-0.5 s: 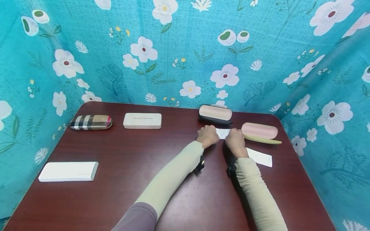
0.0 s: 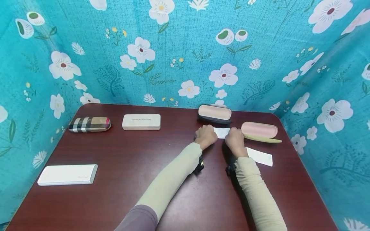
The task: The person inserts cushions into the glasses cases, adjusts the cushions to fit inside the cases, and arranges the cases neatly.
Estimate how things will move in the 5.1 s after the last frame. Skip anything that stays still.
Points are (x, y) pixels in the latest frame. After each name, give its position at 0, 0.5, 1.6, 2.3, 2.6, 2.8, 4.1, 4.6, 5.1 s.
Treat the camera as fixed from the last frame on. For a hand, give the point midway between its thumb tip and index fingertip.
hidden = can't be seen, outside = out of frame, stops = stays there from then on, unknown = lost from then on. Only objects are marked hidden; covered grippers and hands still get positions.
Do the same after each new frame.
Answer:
white folded cloth: (222, 133) (221, 132) (220, 132) (217, 122) (216, 117) (215, 115) (215, 113) (215, 112) (216, 116)
left hand: (216, 136) (216, 137) (213, 134) (209, 123) (207, 119) (207, 117) (208, 113) (208, 113) (207, 116)
right hand: (235, 135) (234, 135) (233, 131) (231, 121) (229, 118) (229, 116) (227, 114) (228, 115) (229, 119)

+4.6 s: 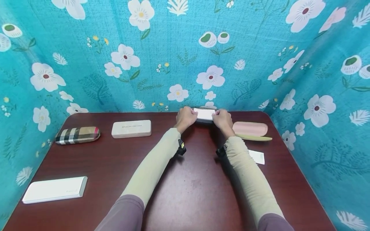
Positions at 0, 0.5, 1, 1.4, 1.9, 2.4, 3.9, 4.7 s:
left hand: (198, 116) (197, 118) (197, 117) (200, 108) (204, 111) (205, 112) (204, 120) (203, 124)
right hand: (217, 116) (219, 120) (219, 120) (217, 109) (209, 113) (209, 117) (213, 120) (212, 127)

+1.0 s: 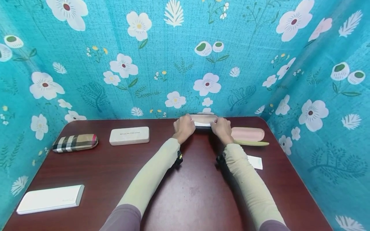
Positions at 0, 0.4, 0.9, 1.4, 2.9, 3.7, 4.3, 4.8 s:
left hand: (194, 123) (197, 113) (201, 116) (202, 118) (201, 125) (200, 130) (201, 137) (201, 144)
right hand: (216, 125) (214, 114) (206, 118) (206, 123) (210, 126) (209, 132) (204, 139) (205, 149)

